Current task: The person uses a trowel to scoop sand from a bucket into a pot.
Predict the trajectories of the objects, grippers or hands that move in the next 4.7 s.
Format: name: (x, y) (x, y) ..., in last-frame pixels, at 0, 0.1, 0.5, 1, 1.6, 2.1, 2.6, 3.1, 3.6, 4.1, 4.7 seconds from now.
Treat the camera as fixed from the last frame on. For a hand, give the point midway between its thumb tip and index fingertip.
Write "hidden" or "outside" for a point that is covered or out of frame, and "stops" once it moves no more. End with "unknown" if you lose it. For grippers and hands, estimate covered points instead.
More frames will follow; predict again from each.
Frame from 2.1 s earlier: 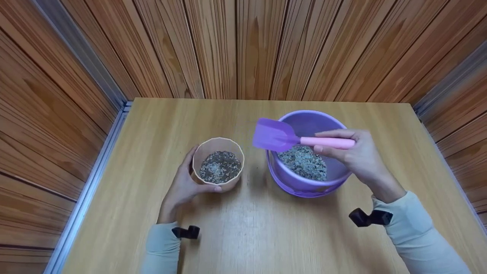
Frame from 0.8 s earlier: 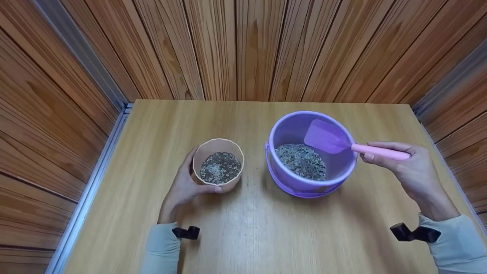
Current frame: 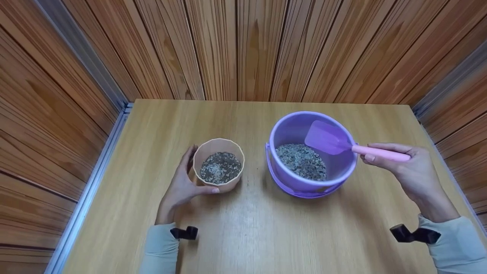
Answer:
left hand: (208, 166) (206, 166) (199, 160) (203, 152) (225, 149) (241, 149) (253, 147) (268, 149) (278, 150) (284, 150) (285, 149)

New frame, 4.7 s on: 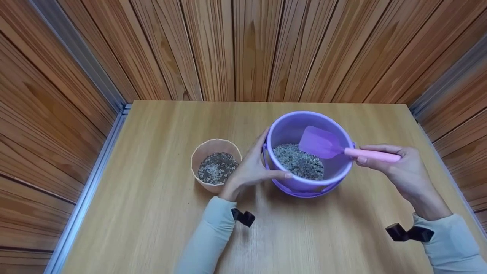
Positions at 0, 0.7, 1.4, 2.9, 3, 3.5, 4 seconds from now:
purple trowel with pink handle: (343, 151) (342, 150) (332, 150) (315, 155) (315, 156) (314, 157) (310, 159)
right hand: (363, 154) (360, 153) (344, 154) (326, 158) (327, 158) (325, 160) (320, 161)

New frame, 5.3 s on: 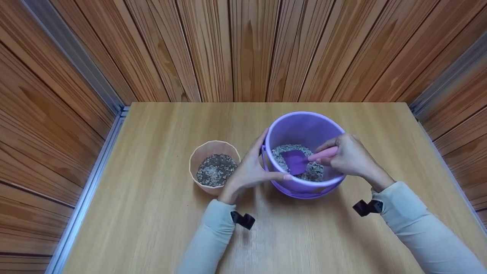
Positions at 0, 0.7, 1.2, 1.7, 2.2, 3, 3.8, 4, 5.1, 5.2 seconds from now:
purple trowel with pink handle: (308, 158) (304, 158) (307, 155) (317, 151) (326, 148) (335, 142) stops
left hand: (281, 151) (281, 151) (282, 151) (281, 151) (281, 151) (282, 150) (281, 152) (279, 151) (229, 149) (223, 149)
right hand: (318, 160) (315, 159) (318, 155) (333, 151) (344, 149) (355, 146) stops

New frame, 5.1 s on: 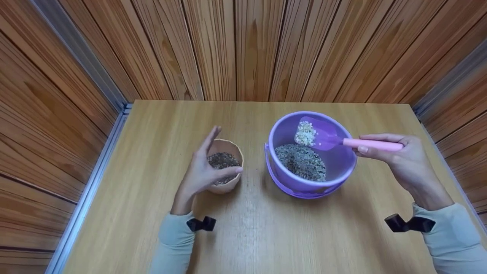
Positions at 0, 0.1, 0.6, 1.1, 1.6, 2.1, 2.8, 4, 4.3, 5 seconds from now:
purple trowel with pink handle: (342, 142) (342, 141) (342, 141) (342, 142) (342, 141) (342, 141) (342, 141) (332, 138) (323, 137) (298, 137)
left hand: (232, 147) (226, 147) (210, 151) (206, 161) (210, 164) stops
right hand: (363, 145) (362, 145) (362, 145) (362, 145) (362, 144) (362, 144) (362, 144) (352, 141) (343, 140) (319, 139)

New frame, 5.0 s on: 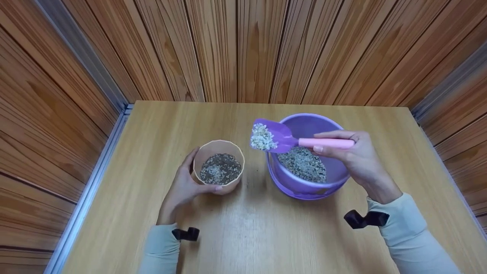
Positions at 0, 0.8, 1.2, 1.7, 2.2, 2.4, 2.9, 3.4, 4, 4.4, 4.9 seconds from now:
purple trowel with pink handle: (298, 142) (276, 144) (267, 145) (259, 145) (255, 146) (255, 146) (252, 147) stops
right hand: (318, 145) (295, 146) (286, 147) (277, 146) (272, 146) (270, 146) (265, 148) (261, 149) stops

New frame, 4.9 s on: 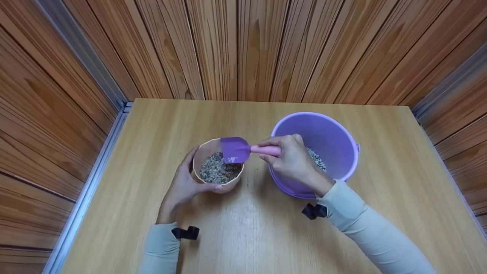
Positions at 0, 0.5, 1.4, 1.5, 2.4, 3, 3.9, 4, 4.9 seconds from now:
purple trowel with pink handle: (250, 149) (252, 148) (253, 147) (255, 147) (275, 143) (295, 140) (328, 140) (332, 141) (346, 144)
right hand: (259, 151) (261, 151) (268, 149) (269, 149) (294, 145) (314, 144) (348, 146) (352, 146) (366, 150)

